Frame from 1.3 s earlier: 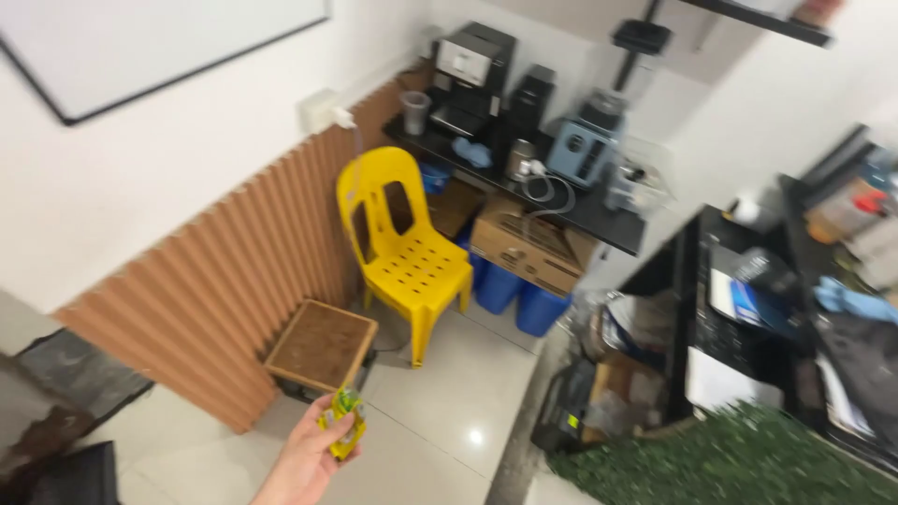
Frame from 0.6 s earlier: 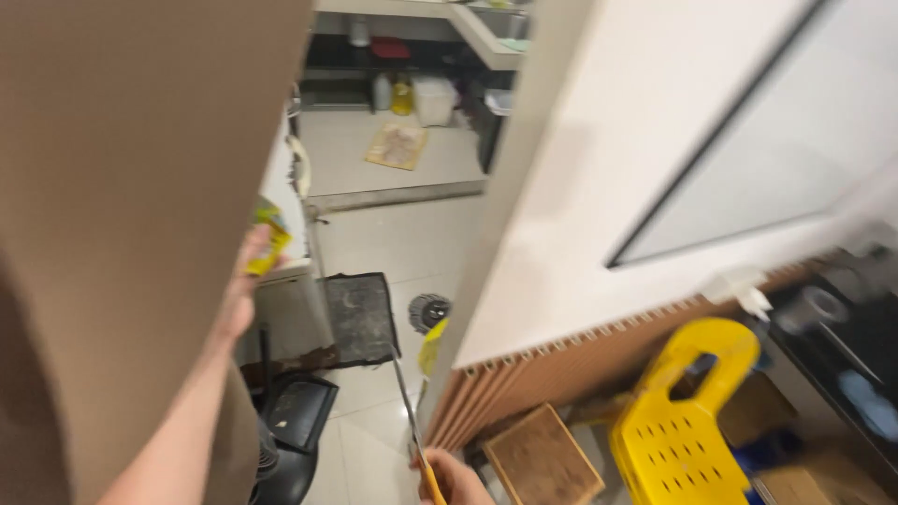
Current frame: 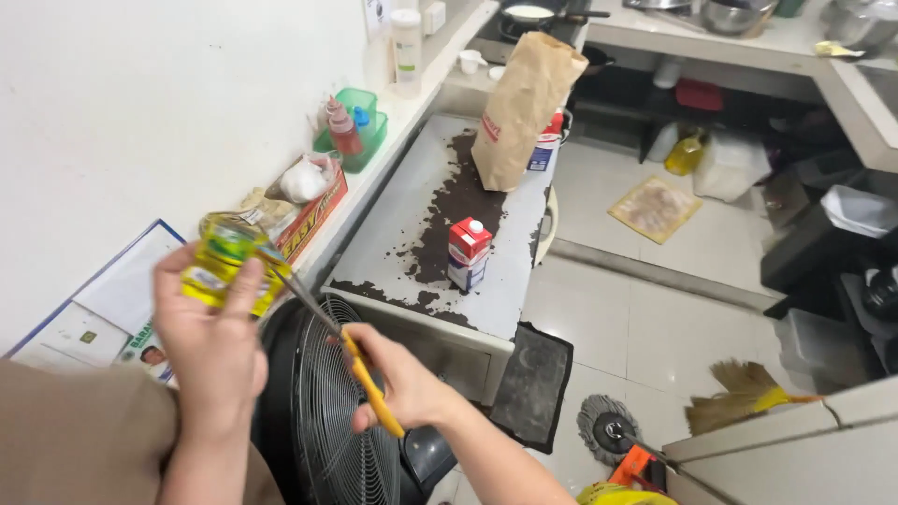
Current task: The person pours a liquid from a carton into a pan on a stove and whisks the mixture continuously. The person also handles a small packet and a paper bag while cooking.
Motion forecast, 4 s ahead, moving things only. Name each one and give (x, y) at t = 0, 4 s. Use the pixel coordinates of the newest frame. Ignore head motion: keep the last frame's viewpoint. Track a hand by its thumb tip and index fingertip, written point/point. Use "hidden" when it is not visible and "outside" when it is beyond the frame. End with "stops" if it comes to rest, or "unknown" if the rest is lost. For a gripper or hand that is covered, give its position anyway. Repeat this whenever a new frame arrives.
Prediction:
red and white milk carton: (469, 254) (569, 63)
left hand: (251, 258)/(200, 247) (586, 54)/(562, 63)
right hand: (359, 425)/(332, 340) outside

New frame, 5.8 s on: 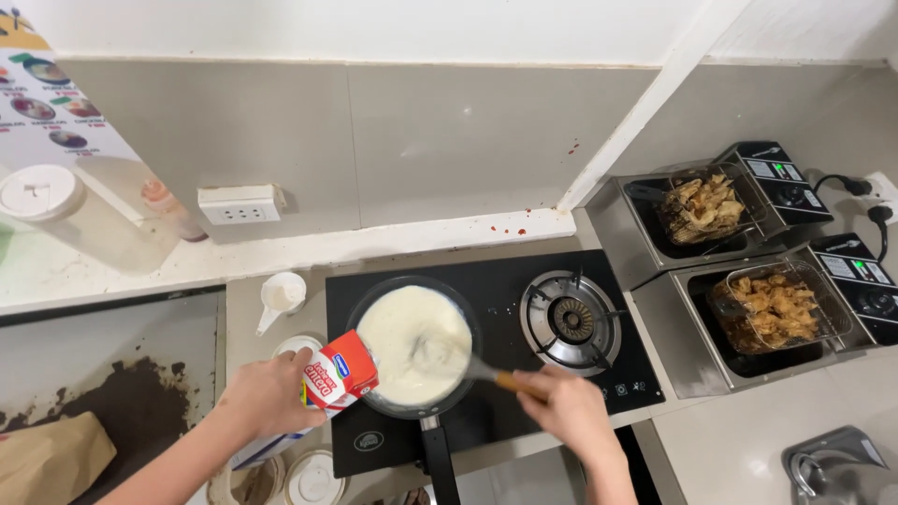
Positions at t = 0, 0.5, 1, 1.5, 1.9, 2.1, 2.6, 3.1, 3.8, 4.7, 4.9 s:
wire whisk with wooden handle: (481, 370) (466, 380) (470, 355) (482, 357) (466, 354) (476, 361) (435, 353) (466, 367) (466, 373) (442, 357) (443, 392)
left hand: (324, 415)/(304, 372) (328, 414)/(308, 368) (330, 417)/(309, 373) (326, 417)/(307, 370) (328, 420)/(309, 371) (326, 420)/(308, 371) (329, 426)/(309, 374) (328, 426)/(306, 378) (327, 420)/(301, 381) (319, 424)/(293, 386) (317, 426)/(290, 387)
right hand: (518, 393)/(508, 370) (506, 395)/(494, 372) (506, 383)/(491, 360) (521, 379)/(513, 357) (502, 381)/(492, 358) (512, 383)/(503, 360) (476, 374)/(465, 354) (503, 383)/(491, 362) (506, 395)/(493, 374) (486, 374)/(462, 355) (488, 402)/(460, 392)

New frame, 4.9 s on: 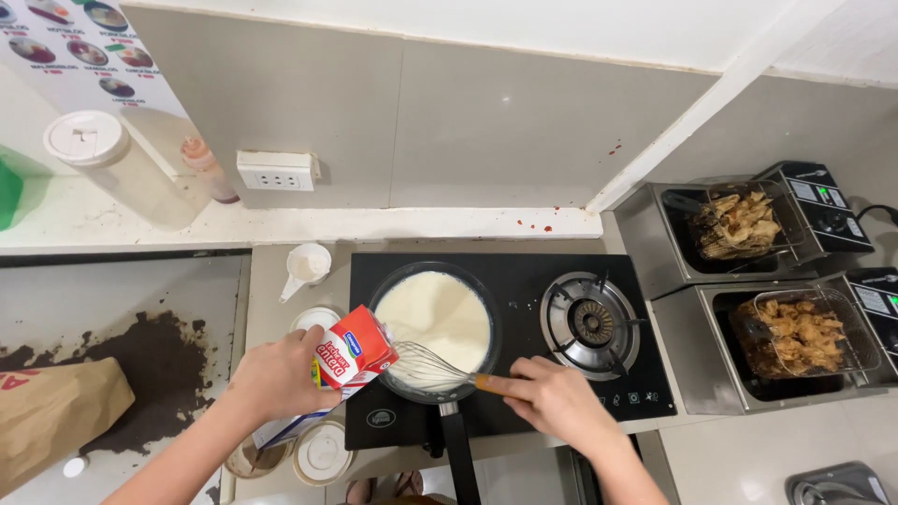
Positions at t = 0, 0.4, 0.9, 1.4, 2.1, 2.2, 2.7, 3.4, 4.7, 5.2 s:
small yellow seasoning packet: (316, 373) (315, 373) (317, 373) (328, 376) stops
wire whisk with wooden handle: (466, 377) (492, 378) (519, 360) (513, 341) (506, 328) (480, 323) (500, 348) (489, 332) (478, 345) (508, 340)
left hand: (337, 396)/(314, 354) (337, 395)/(313, 354) (336, 394)/(313, 354) (347, 401)/(329, 352) (347, 400)/(333, 348) stops
right hand: (510, 393)/(484, 379) (537, 390)/(514, 383) (568, 369)/(545, 357) (554, 365)/(535, 343) (535, 355)/(527, 332) (519, 353)/(508, 328) (535, 365)/(526, 343) (521, 357)/(510, 333) (522, 375)/(511, 350) (536, 369)/(530, 346)

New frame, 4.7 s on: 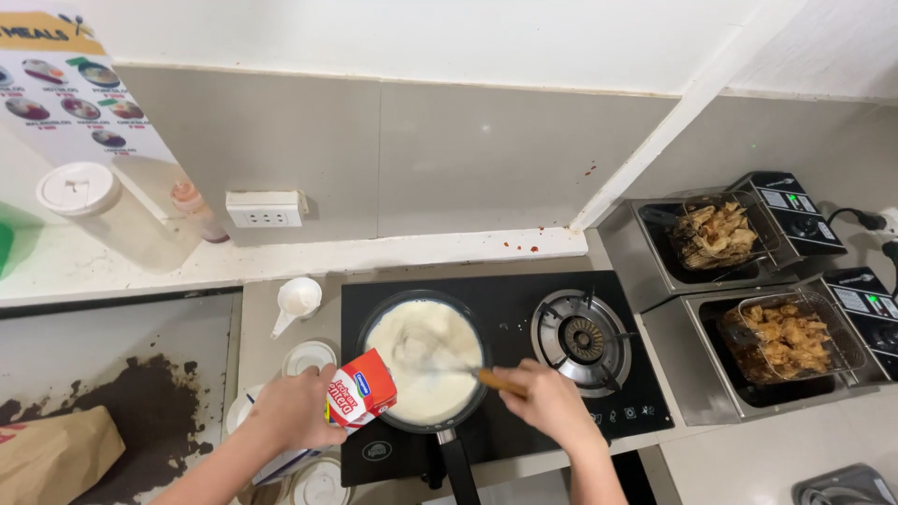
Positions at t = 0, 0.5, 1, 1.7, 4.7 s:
small yellow seasoning packet: (328, 412) (326, 411) (324, 411) (325, 413) outside
red and white milk carton: (348, 401) (346, 401) (344, 401) (345, 402) (122, 504)
wire whisk with wooden handle: (467, 369) (497, 362) (483, 382) (489, 363) (480, 396)
left hand: (344, 433)/(327, 381) (342, 434)/(327, 382) (346, 436)/(325, 380) (341, 436)/(326, 380) (420, 501)/(417, 486)
right hand: (512, 396)/(500, 372) (526, 390)/(518, 367) (520, 399)/(511, 375) (524, 388)/(516, 364) (523, 418)/(512, 392)

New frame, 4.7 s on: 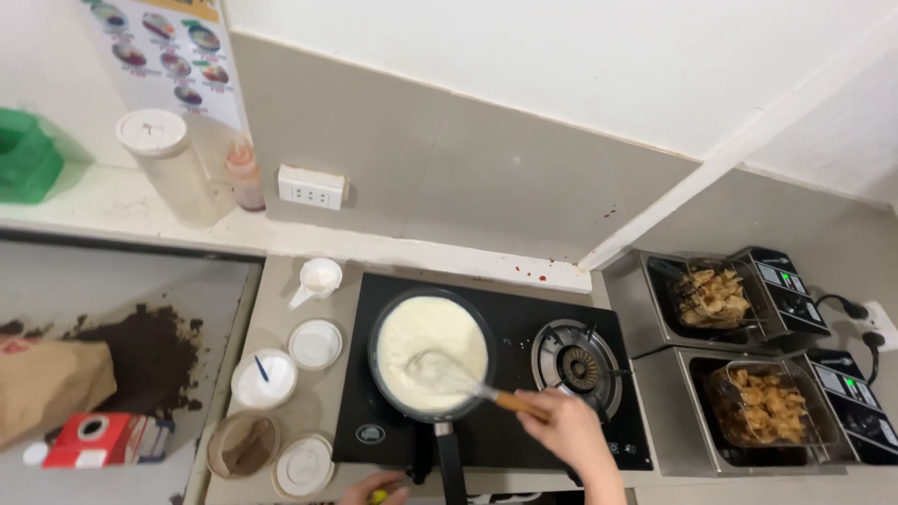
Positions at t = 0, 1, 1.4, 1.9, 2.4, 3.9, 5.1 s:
small yellow seasoning packet: (379, 495) (427, 489) (419, 491) (416, 492) (416, 492) (414, 491) hidden
wire whisk with wooden handle: (484, 391) (522, 353) (463, 344) (526, 374) (464, 371) (486, 372) (506, 377)
left hand: (407, 488)/(403, 476) (444, 469)/(451, 460) (437, 472)/(445, 468) (434, 472)/(442, 464) (433, 472)/(442, 467) (432, 472)/(437, 470) unknown
right hand: (523, 418)/(515, 393) (558, 370)/(547, 349) (499, 362)/(485, 343) (565, 391)/(555, 373) (501, 390)/(485, 370) (520, 396)/(508, 372) (537, 399)/(527, 377)

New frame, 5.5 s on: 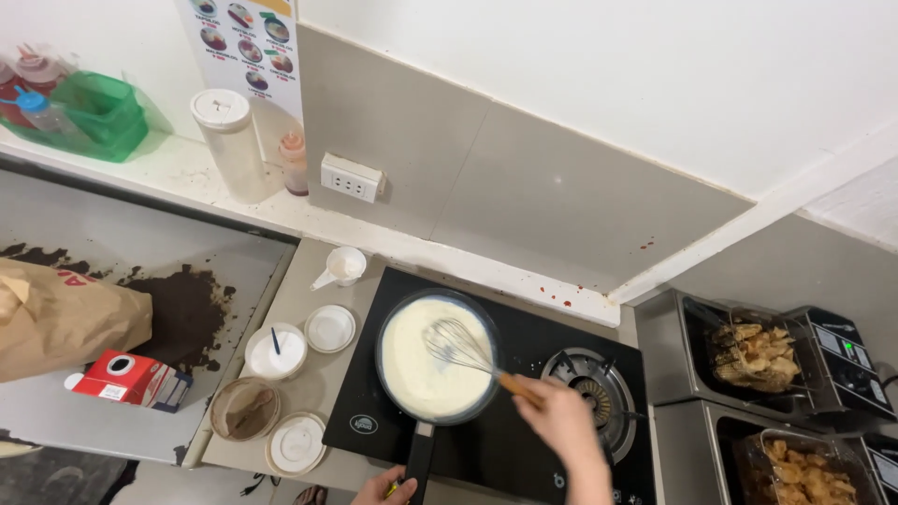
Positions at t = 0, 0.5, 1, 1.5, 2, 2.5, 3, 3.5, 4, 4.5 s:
small yellow seasoning packet: (394, 488) (390, 485) (391, 485) (393, 489) (392, 488) (390, 488) (375, 482) (388, 382) (437, 337) hidden
wire whisk with wooden handle: (492, 370) (498, 391) (475, 384) (474, 373) (511, 389) (475, 409) (504, 355) (513, 385) (520, 395) (490, 380)
right hand: (519, 401)/(516, 377) (536, 422)/(527, 396) (509, 418)/(501, 392) (514, 407)/(504, 382) (542, 418)/(534, 396) (514, 432)/(505, 408) (528, 388)/(530, 368) (538, 418)/(538, 393) (548, 431)/(548, 406) (515, 417)/(518, 392)

